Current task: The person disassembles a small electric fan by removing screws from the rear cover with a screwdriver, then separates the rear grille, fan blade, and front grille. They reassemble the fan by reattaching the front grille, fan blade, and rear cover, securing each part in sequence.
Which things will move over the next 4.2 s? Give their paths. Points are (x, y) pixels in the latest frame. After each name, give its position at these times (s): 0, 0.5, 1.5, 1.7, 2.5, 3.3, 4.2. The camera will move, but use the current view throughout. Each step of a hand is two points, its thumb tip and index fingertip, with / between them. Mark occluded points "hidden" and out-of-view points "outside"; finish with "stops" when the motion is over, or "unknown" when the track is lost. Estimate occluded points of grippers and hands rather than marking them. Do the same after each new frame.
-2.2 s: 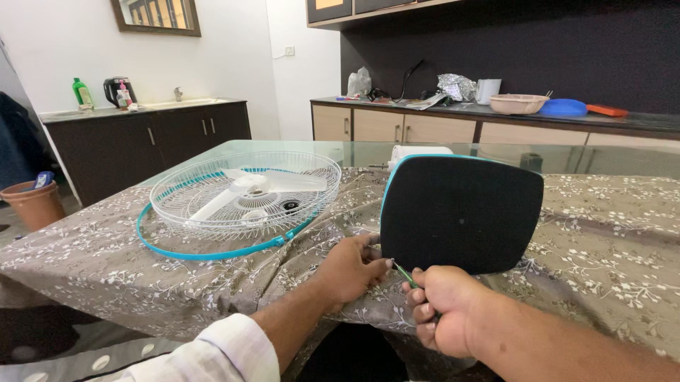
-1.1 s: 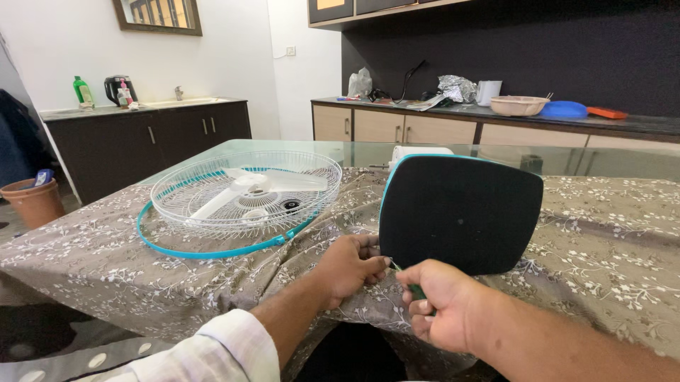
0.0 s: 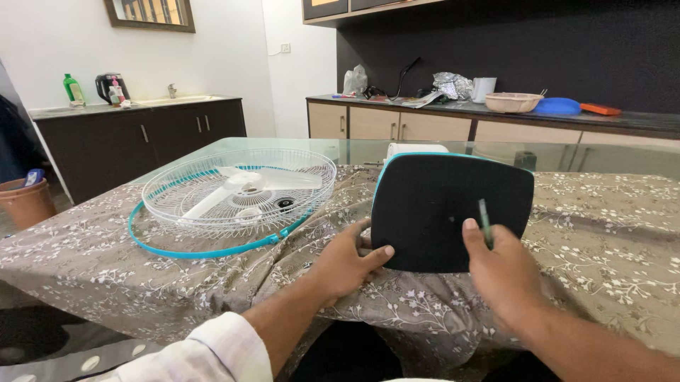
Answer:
fan body with black base: (452, 213) (453, 195) (456, 193) stops
green screwdriver: (487, 230) (514, 211) (416, 254) (416, 254) (413, 251) (412, 254) (412, 247)
left hand: (389, 251)/(375, 225) (406, 226)/(399, 220) (396, 241)/(399, 235) stops
right hand: (468, 226)/(472, 253) (486, 211)/(496, 221) (418, 256)/(412, 260) (416, 256)/(410, 261) (415, 243)/(405, 259) (407, 246)/(407, 255) (407, 246)/(408, 256)

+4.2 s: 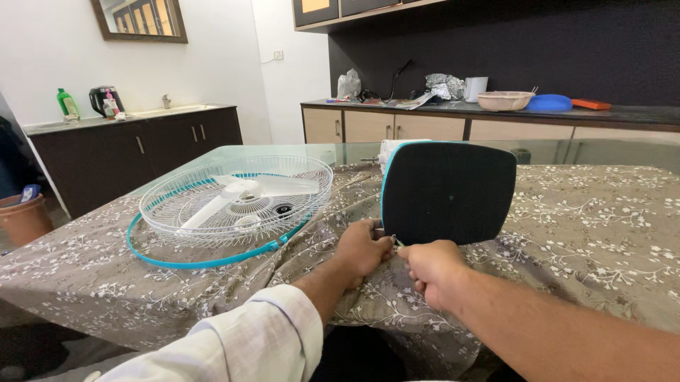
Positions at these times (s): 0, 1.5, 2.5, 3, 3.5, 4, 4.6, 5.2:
green screwdriver: (406, 249) (418, 266) (421, 268) (421, 268) (421, 268) (421, 268) (425, 198) (413, 179)
small silver screw: hidden hidden (402, 183) (406, 160) (395, 163) stops
left hand: (392, 243)/(392, 233) (318, 253)/(322, 247) (398, 181)/(386, 167) (388, 160)/(367, 142) (395, 176)/(395, 161) (391, 177)/(389, 158) (392, 167)/(389, 151) (390, 166)/(388, 155)
right hand: (402, 249)/(403, 259) (413, 270)/(419, 263) (404, 184)/(391, 174) (407, 163)/(407, 163) (394, 164)/(397, 168) (399, 199)/(407, 199) (421, 209)/(427, 210) (416, 182)/(417, 188)

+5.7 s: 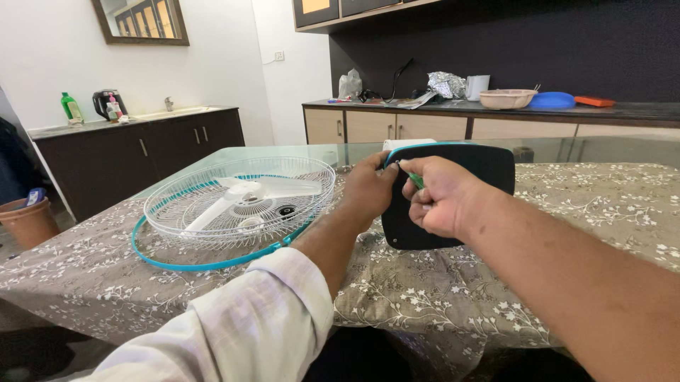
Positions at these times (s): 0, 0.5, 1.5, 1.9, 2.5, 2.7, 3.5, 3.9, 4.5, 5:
green screwdriver: (415, 179) (411, 186) (416, 185) (412, 182) (411, 178) (413, 181) (456, 255) (464, 263) (476, 230) (458, 266)
left hand: (395, 164)/(392, 153) (396, 171)/(391, 152) (395, 172)/(393, 150) (395, 173)/(392, 150) (393, 176)/(391, 155) (390, 176)/(390, 151) (314, 258)/(314, 254) (315, 273)/(309, 273) (355, 244)/(346, 258) (433, 252)/(435, 248)
right hand: (411, 165)/(412, 176) (414, 177)/(400, 181) (405, 169)/(406, 175) (409, 177)/(402, 178) (407, 175)/(406, 179) (405, 168)/(407, 172) (450, 258)/(458, 259) (453, 264)/(465, 270) (474, 228)/(463, 247) (459, 247)/(453, 253)

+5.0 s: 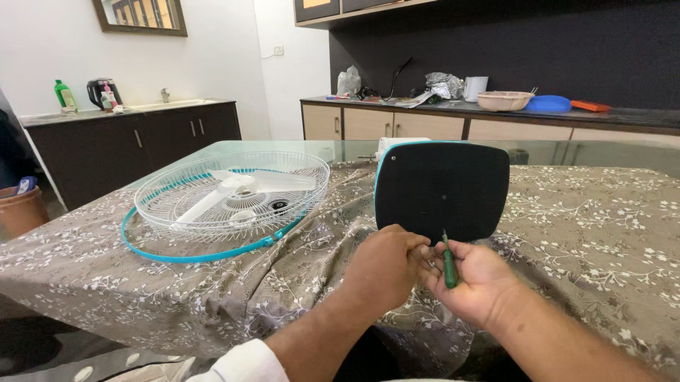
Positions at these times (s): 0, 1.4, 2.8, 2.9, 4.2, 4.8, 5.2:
green screwdriver: (448, 261) (307, 253) stops
small silver screw: hidden hidden hidden (468, 254) (441, 252) (422, 238) (436, 213)
left hand: (424, 247)/(427, 244) (382, 228)/(351, 207) (387, 208)/(377, 192) (421, 226)/(416, 209) (404, 249)/(403, 245) (418, 237)/(413, 226) (437, 226)/(425, 195)
right hand: (450, 245)/(445, 250) (486, 269)/(498, 265) (517, 207)/(492, 231) (504, 213)/(461, 235) (443, 252)/(438, 244) (428, 244)/(429, 237) (444, 235)/(442, 226)

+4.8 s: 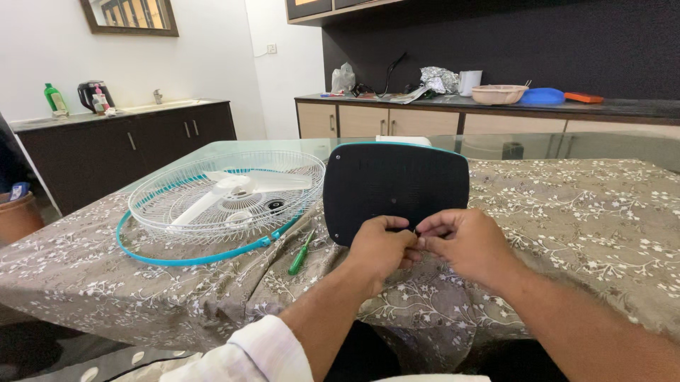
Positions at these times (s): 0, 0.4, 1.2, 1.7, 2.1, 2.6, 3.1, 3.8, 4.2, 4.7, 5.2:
green screwdriver: (301, 254) (301, 254) (301, 254) (301, 254) (301, 254) (301, 254) (301, 254) (301, 254) (309, 245) (295, 221) (461, 224)
small silver screw: (418, 236) (431, 211) (456, 164) hidden hidden hidden hidden (460, 162) stops
left hand: (414, 235)/(408, 224) (432, 223)/(419, 193) (418, 195)/(404, 139) (411, 195)/(403, 138) (411, 195)/(404, 139) (410, 194)/(403, 138) (406, 192)/(400, 137) (382, 254)/(379, 245) (312, 251)/(303, 247) (307, 219)/(289, 210) (460, 229)/(466, 240)
right hand: (423, 242)/(425, 235) (439, 233)/(438, 223) (456, 167)/(464, 170) (457, 166)/(451, 155) (456, 167)/(451, 154) (455, 167)/(457, 153) (455, 160)/(450, 151) (450, 235)/(457, 235) (436, 275)/(444, 275) (440, 259)/(447, 263) (451, 226)/(438, 234)

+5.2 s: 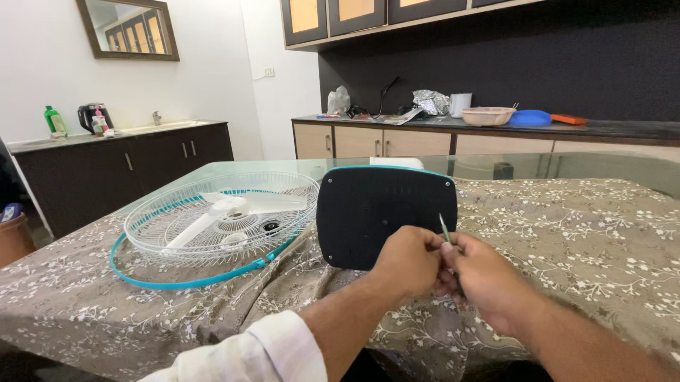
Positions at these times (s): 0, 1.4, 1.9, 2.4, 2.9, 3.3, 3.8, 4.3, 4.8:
green screwdriver: (449, 244) (475, 206) (475, 199) (470, 196) (473, 205) (476, 203) (465, 188) (475, 198) (466, 189)
left hand: (450, 248)/(456, 259) (447, 190)/(416, 162) (445, 186)/(417, 161) (446, 189)/(417, 162) (438, 200)/(421, 164) (437, 201)/(421, 161) (437, 205)/(425, 163) (431, 202)/(425, 162) (431, 206)/(422, 164)
right hand: (441, 245)/(428, 253) (472, 214)/(464, 196) (473, 190)/(464, 196) (465, 200)/(470, 196) (473, 200)/(471, 214) (477, 188)/(470, 197) (472, 192)/(477, 196) (469, 185)/(462, 192) (467, 186)/(473, 189)

